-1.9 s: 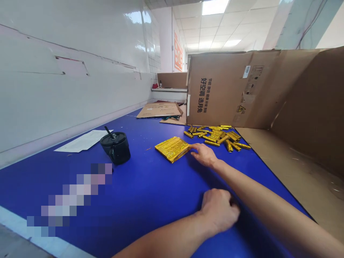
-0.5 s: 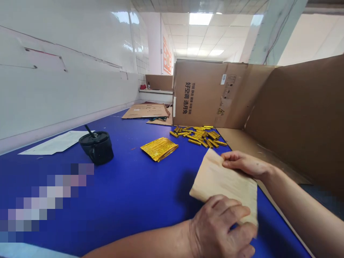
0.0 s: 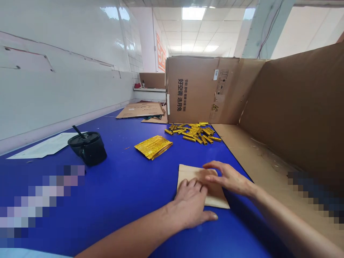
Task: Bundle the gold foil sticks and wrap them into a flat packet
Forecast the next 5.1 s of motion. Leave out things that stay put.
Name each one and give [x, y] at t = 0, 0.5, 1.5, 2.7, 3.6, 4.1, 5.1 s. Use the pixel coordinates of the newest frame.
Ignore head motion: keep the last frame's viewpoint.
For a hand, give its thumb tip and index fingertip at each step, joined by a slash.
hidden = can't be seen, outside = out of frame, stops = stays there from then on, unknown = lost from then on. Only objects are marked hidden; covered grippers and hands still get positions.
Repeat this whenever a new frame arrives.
gold foil sheet with tan paper backing: [204, 186] [193, 175] [197, 184] [198, 188] [195, 186] [199, 180] [197, 180]
left hand: [218, 218]/[208, 188] [192, 186]/[195, 178] [193, 182]/[192, 179] [192, 179]/[190, 181] [219, 214]/[206, 179] [214, 214]/[205, 181] [201, 204]/[190, 174]
right hand: [206, 179]/[202, 168] [210, 179]/[207, 183] [207, 170]/[205, 164] [204, 174]/[206, 178] [207, 175]/[206, 180] [210, 169]/[209, 171] [198, 189]/[199, 170]

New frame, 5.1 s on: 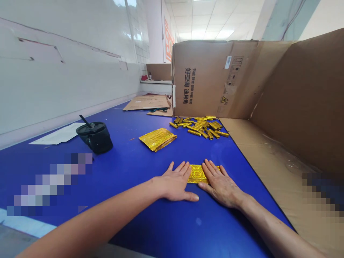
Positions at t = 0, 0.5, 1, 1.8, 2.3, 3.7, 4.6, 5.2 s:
left hand: [202, 198]/[193, 168] [230, 190]/[221, 166] unknown
right hand: [200, 182]/[202, 164] [203, 186]/[199, 166] [200, 181]/[203, 162] [201, 178]/[204, 162] [204, 183]/[203, 165] [210, 172]/[206, 174] [214, 168]/[212, 173] [198, 188]/[198, 167]

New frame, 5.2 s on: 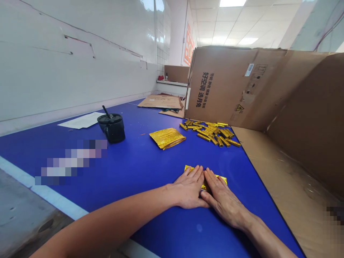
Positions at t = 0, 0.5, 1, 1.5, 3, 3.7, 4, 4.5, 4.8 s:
gold foil sheet with tan paper backing: [205, 180] [204, 180] [205, 178] [209, 178] [209, 170] [207, 170] [207, 171] [205, 172] [204, 171]
left hand: [212, 205]/[206, 172] [205, 199]/[199, 169] [201, 195]/[197, 167] [201, 197]/[200, 187] [194, 184]/[201, 175] [189, 175]/[191, 176] [189, 173]/[191, 173] [185, 170]/[186, 172] [186, 172]/[186, 171]
right hand: [201, 194]/[204, 172] [204, 193]/[207, 173] [215, 187]/[212, 174] [220, 177]/[216, 176] [225, 181]/[219, 178] [221, 181]/[221, 187] [222, 185]/[226, 194] [221, 184]/[223, 191] [220, 183]/[223, 189]

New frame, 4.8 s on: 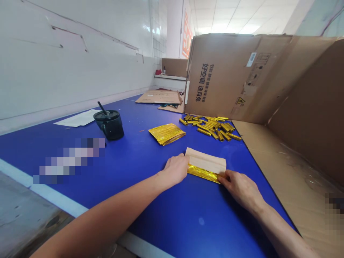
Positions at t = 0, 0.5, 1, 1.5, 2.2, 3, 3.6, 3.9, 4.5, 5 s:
gold foil sheet with tan paper backing: [205, 166] [204, 164] [208, 166] [206, 165] [209, 167] [210, 168] [210, 169] [208, 171] [205, 172] [210, 185]
left hand: [186, 167]/[187, 166] [186, 167]/[187, 164] [192, 163]/[194, 159] [202, 183]/[199, 180] [204, 178]/[201, 165] [197, 166]/[199, 154] [197, 169]/[201, 168] [197, 169]/[204, 167] [203, 179]/[204, 163] [205, 189]/[210, 170]
right hand: [221, 177]/[224, 183] [219, 184]/[206, 181] [203, 190]/[204, 187] [205, 191]/[205, 189] [205, 187]/[203, 193] [194, 209]/[196, 182] [191, 220]/[191, 185] [188, 238]/[182, 197] [207, 185]/[206, 171] [213, 176]/[210, 177]

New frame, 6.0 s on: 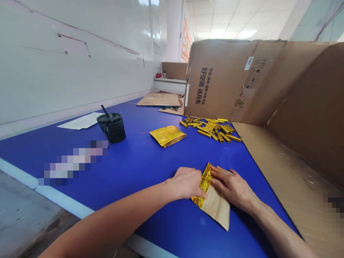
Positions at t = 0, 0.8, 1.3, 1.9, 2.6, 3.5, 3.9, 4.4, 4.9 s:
gold foil sheet with tan paper backing: [213, 196] [213, 189] [207, 202] [214, 196] [210, 183] [209, 180] [206, 174] stops
left hand: [208, 198]/[199, 184] [202, 176]/[197, 177] [207, 180]/[202, 184] [207, 179]/[201, 183] [192, 166]/[190, 168] [212, 195]/[205, 177] [203, 192]/[202, 174] [202, 172]/[197, 178] [198, 170]/[198, 173]
right hand: [213, 180]/[207, 173] [223, 167]/[217, 170] [215, 173]/[210, 179] [222, 168]/[215, 174] [223, 169]/[223, 176] [215, 178]/[214, 182] [226, 189]/[213, 176] [217, 175]/[219, 185] [215, 173]/[217, 179]

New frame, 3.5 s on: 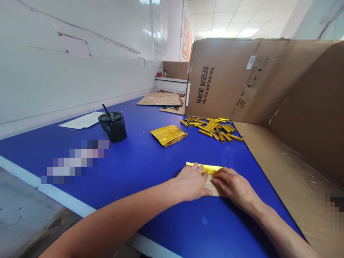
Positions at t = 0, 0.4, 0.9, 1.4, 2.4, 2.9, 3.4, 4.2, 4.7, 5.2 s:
gold foil sheet with tan paper backing: [210, 179] [207, 173] [209, 173] [208, 172] [208, 173] [207, 172] stops
left hand: [213, 194]/[206, 177] [204, 191]/[203, 174] [203, 171]/[198, 178] [199, 170]/[198, 173] [197, 172]/[199, 172] [198, 175]/[202, 173] [213, 206]/[207, 171] unknown
right hand: [216, 178]/[214, 181] [227, 188]/[214, 175] [218, 174]/[220, 185] [216, 172]/[218, 179] [218, 174]/[217, 176] [215, 175]/[209, 169] [215, 175]/[209, 169] [215, 175]/[208, 170] [215, 175]/[208, 169] [216, 176]/[209, 167]

